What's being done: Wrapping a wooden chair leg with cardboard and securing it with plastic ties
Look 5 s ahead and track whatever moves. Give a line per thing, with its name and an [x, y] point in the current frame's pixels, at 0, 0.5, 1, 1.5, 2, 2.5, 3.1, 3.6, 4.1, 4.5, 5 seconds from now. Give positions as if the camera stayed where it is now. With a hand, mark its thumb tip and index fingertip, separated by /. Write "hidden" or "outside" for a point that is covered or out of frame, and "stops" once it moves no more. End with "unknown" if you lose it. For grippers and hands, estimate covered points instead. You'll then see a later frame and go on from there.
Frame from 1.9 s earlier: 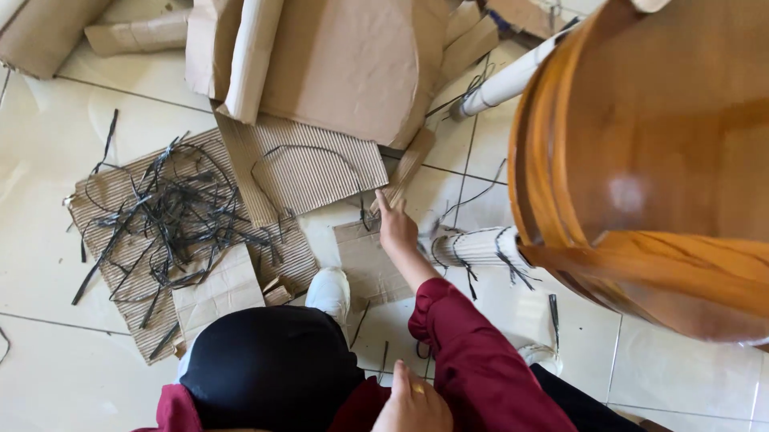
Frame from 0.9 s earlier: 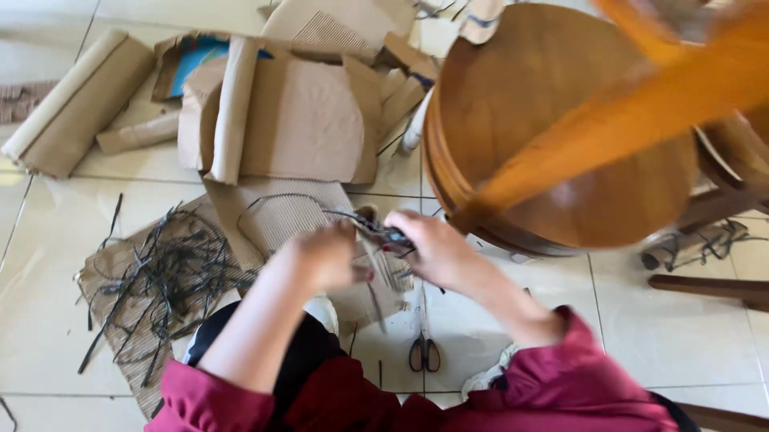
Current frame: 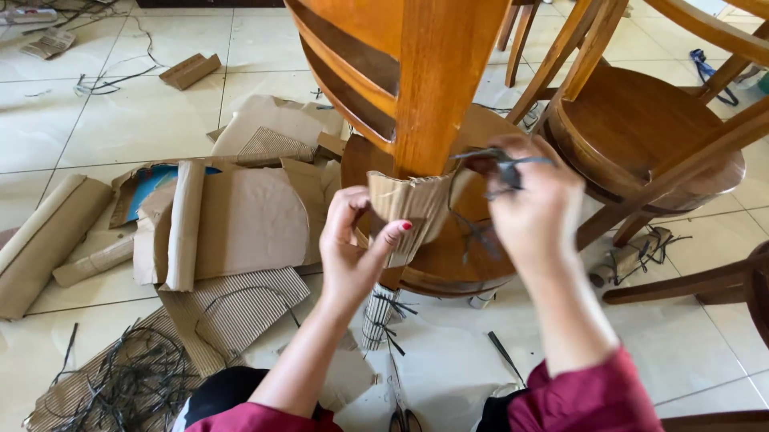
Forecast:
small corrugated cardboard piece: [406, 216] [409, 202] [385, 253] [365, 277] [369, 291] [367, 294] [361, 298] [358, 322] [364, 325] [346, 324] [346, 324]
dark plastic tie: [499, 172] [456, 182] [439, 231] [425, 207] [444, 216] [441, 169] [413, 273] [370, 283] [378, 352] [426, 343] [406, 334]
left hand: [409, 224]/[378, 205] [432, 235]/[415, 213] [419, 271]/[393, 267] [392, 297]/[383, 262] [398, 317]/[388, 295] [397, 333]/[392, 285] [406, 318]/[390, 282] [329, 273]/[341, 238] [398, 335]/[382, 333] [402, 321]/[411, 303] [401, 335]/[417, 300]
right hand: [480, 154]/[485, 155] [430, 207]/[415, 204] [411, 256]/[398, 234] [421, 222]/[426, 208] [483, 233]/[484, 229] [485, 174]/[493, 176] [420, 215]/[418, 228] [411, 285]/[389, 269] [439, 304]/[441, 313] [450, 355]/[448, 356] [409, 354]/[415, 346]

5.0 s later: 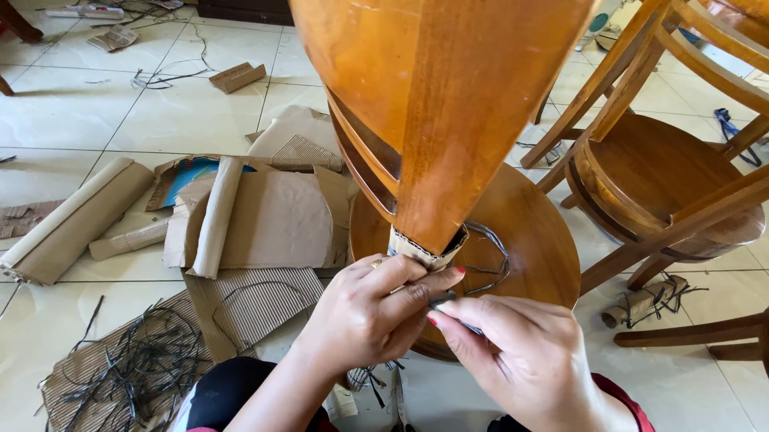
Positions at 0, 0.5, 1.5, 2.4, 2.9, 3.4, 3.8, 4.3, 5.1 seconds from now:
dark plastic tie: [442, 301] [446, 310] [425, 283] [418, 288] [418, 265] [423, 265] [436, 252] [423, 267] [452, 291]
left hand: [435, 304]/[454, 274] [433, 291]/[441, 276] [426, 311]/[424, 317] [401, 279]/[382, 290] [381, 251]/[363, 262] [410, 279]/[388, 261] [420, 288]/[414, 279] [417, 281]/[412, 290] [432, 286]/[442, 276]
right hand: [443, 319]/[451, 310] [471, 298]/[464, 277] [425, 278]/[417, 271] [439, 320]/[454, 314] [494, 275]/[487, 285] [477, 274]/[488, 274] [481, 253]/[480, 256] [481, 286]/[495, 299] [410, 336]/[440, 330]

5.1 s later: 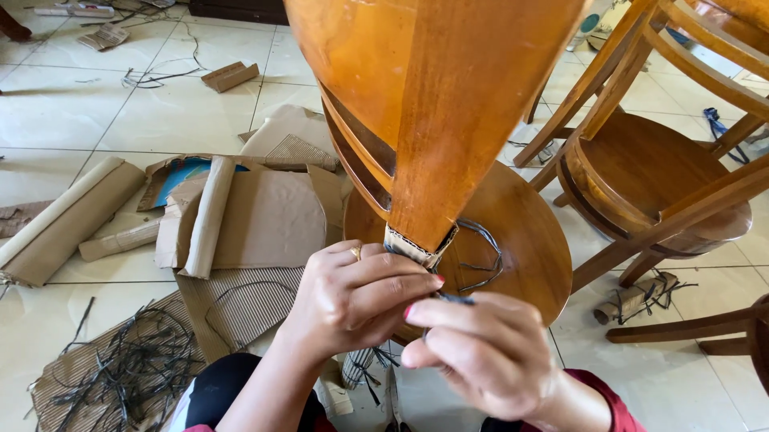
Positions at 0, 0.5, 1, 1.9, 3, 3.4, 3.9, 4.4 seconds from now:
dark plastic tie: [445, 295] [423, 272] [418, 260] [407, 246] [409, 258] [414, 262] [421, 255] [416, 241]
dark plastic tie: [485, 235] [485, 235] [485, 235] [485, 235] [485, 235] [485, 235] [467, 224] [457, 217]
left hand: [424, 290]/[434, 280] [413, 284]/[417, 273] [405, 272]/[408, 245] [399, 284]/[398, 271] [405, 261]/[403, 260] [394, 270]/[395, 261] [395, 263]/[392, 255] [409, 267]/[388, 256]
right hand: [403, 340]/[432, 335] [435, 289]/[430, 281] [441, 273]/[430, 265] [438, 264]/[423, 256] [423, 282]/[418, 275] [427, 272]/[433, 269] [456, 235]/[458, 230] [453, 247]/[453, 245]

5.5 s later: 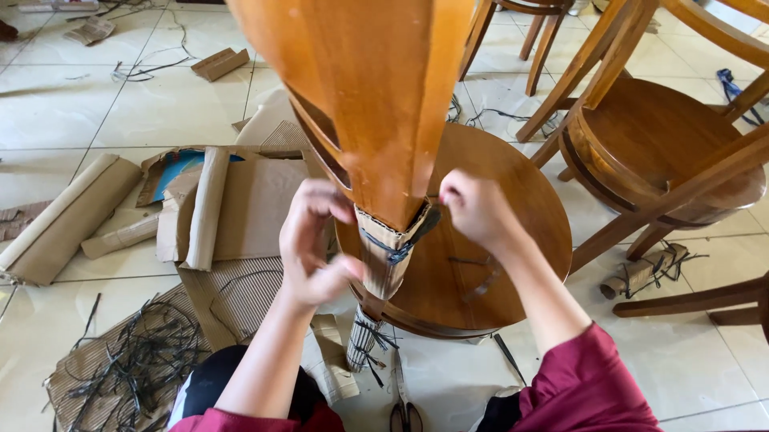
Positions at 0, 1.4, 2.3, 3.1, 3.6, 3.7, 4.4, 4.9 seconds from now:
dark plastic tie: [440, 204] [421, 266] [451, 269] [454, 265] [449, 284] [449, 283] [458, 301] [413, 317]
thin dark plastic tie: hidden hidden [489, 235] [508, 314] [471, 277] [475, 257] [515, 243] [515, 243]
left hand: [373, 262]/[352, 218] [352, 298]/[353, 299] [413, 297]/[431, 268] [450, 283]/[447, 262] [457, 304]/[459, 299] [454, 305]/[456, 298] [458, 314]/[453, 309] [434, 371]/[441, 357]
right hand: [441, 199]/[443, 200] [449, 274]/[453, 284] [501, 234]/[489, 242] [486, 288]/[478, 287] [500, 266]/[464, 264] [496, 231]/[478, 233] [438, 277]/[427, 267] [424, 323]/[418, 306]

